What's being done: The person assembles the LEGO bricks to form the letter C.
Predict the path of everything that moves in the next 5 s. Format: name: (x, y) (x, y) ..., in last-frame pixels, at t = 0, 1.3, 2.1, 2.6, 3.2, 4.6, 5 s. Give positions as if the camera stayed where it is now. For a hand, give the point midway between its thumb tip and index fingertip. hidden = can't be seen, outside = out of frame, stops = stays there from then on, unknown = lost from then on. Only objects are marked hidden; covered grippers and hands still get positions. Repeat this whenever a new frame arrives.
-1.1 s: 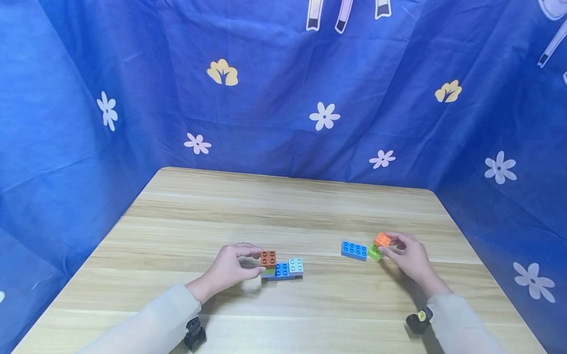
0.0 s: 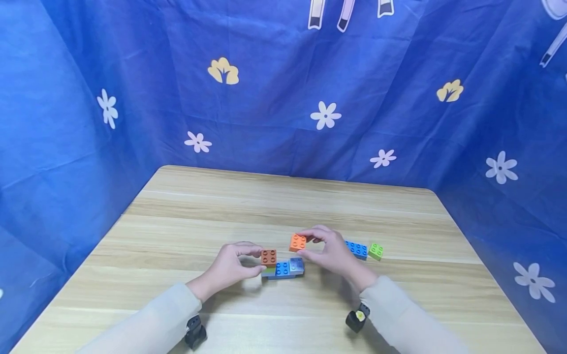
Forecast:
orange square brick: (298, 242) (271, 252) stops
right hand: (283, 245) (253, 256) (252, 257) (253, 257) (264, 256) (340, 250) (336, 248)

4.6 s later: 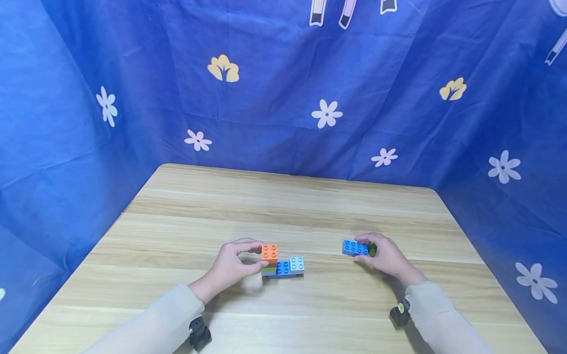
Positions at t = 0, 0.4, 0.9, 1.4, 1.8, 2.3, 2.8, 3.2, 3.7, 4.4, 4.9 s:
long blue brick: (355, 249) (352, 247) (327, 239) (298, 242) (288, 246) stops
right hand: (341, 250) (336, 248) (313, 241) (282, 244) (271, 248) (269, 249) (268, 251) (269, 252) (269, 252) (274, 251) (313, 245)

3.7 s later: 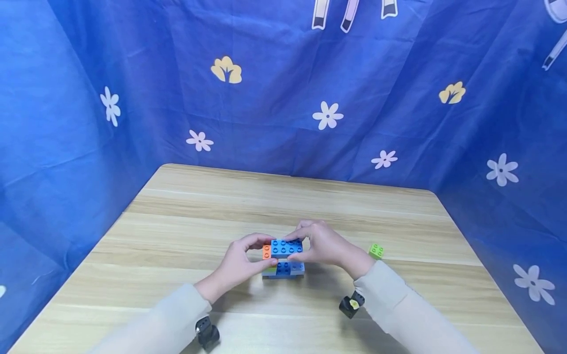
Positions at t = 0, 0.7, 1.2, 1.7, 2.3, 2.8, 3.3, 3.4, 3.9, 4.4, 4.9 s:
lime green square brick: (377, 252) (377, 252) (377, 252) (377, 252) (378, 250) (368, 249) (325, 254) (318, 255) (307, 255) stops
right hand: (271, 251) (275, 250) (314, 246) (344, 244) (360, 252) (354, 253) (309, 257) (302, 258) (287, 258) stops

